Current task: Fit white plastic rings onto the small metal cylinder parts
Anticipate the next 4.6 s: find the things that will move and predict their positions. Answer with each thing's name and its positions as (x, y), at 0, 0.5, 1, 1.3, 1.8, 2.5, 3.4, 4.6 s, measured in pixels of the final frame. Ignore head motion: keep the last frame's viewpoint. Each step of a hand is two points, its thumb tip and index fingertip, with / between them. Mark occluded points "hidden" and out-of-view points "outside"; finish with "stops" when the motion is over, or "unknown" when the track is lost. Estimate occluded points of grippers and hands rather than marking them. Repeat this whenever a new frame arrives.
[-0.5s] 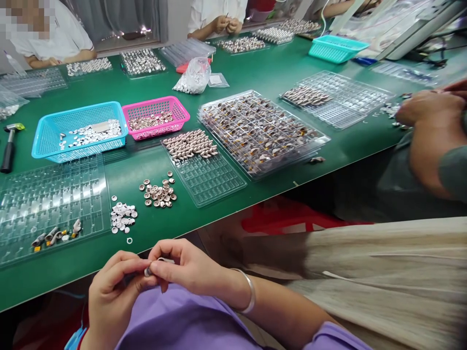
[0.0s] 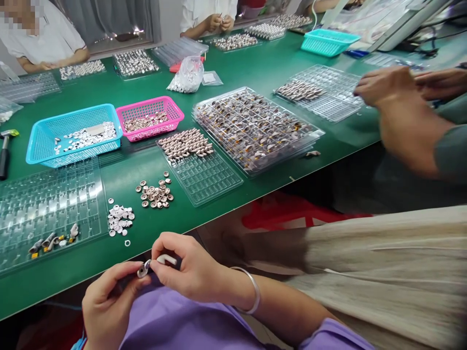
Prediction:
small metal cylinder part with white plastic end: (150, 265) (151, 268) (147, 272) (142, 275) (139, 275) (149, 279) stops
left hand: (144, 278)/(139, 268) (141, 276)/(144, 272) (140, 279)/(144, 277) (139, 281)/(141, 278) (139, 282)/(136, 275) (153, 280)/(150, 273) (143, 287)/(147, 288) (139, 286)/(149, 284)
right hand: (153, 267)/(158, 269) (152, 274)/(155, 273) (138, 285)/(144, 274) (136, 282)/(143, 273) (134, 285)/(139, 277) (152, 283)/(147, 280) (159, 283)/(153, 279) (157, 286)/(150, 270)

